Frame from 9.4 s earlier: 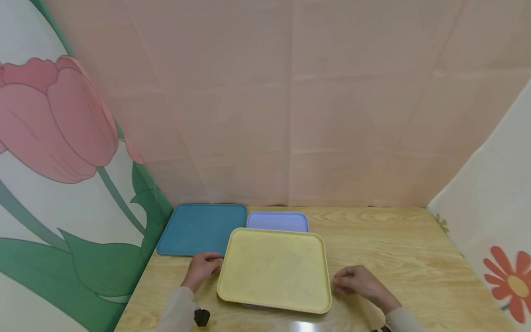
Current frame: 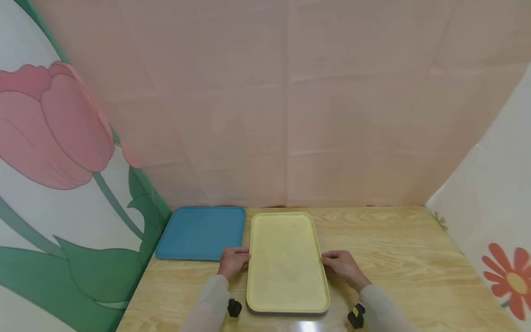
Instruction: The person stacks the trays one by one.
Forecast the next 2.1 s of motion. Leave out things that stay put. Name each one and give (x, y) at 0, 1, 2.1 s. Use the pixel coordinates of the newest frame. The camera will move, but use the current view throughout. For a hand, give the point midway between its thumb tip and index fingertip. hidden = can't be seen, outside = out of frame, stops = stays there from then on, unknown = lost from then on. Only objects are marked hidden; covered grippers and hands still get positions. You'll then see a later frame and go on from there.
yellow tray: (285, 259) (304, 261) (304, 261)
left hand: (260, 254) (276, 256) (244, 255)
right hand: (330, 259) (349, 263) (323, 250)

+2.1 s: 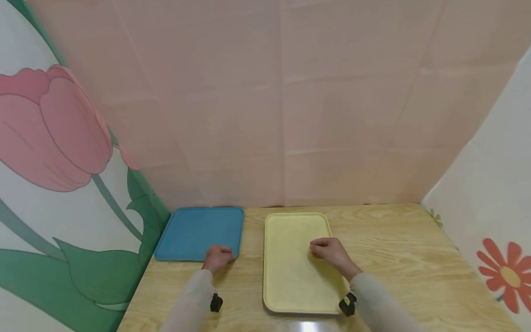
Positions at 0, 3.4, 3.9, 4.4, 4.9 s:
teal tray: (201, 233) (213, 244) (223, 238) (235, 235) (252, 234)
right hand: (321, 248) (263, 251) unknown

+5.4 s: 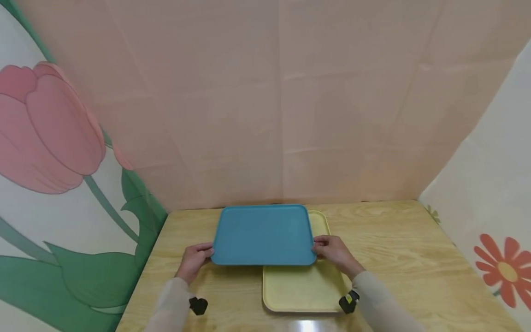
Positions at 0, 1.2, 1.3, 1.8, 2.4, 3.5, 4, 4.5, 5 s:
teal tray: (264, 235) (289, 241) (291, 242) (298, 245) (299, 247) stops
left hand: (223, 247) (249, 256) (250, 256) (256, 260) (256, 262) (282, 212) (284, 215) (282, 218) (277, 221)
right hand: (323, 245) (352, 252) (354, 253) (361, 256) (363, 257) (317, 294) (313, 288) (313, 287) (319, 283)

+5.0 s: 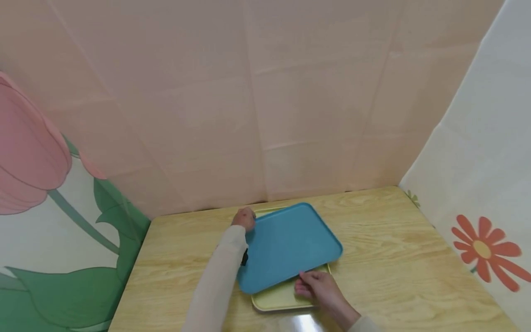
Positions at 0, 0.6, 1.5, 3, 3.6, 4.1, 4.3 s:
left hand: (263, 219) (260, 229) (260, 245) (262, 260) stops
right hand: (307, 279) (319, 274) (334, 254) (335, 239) stops

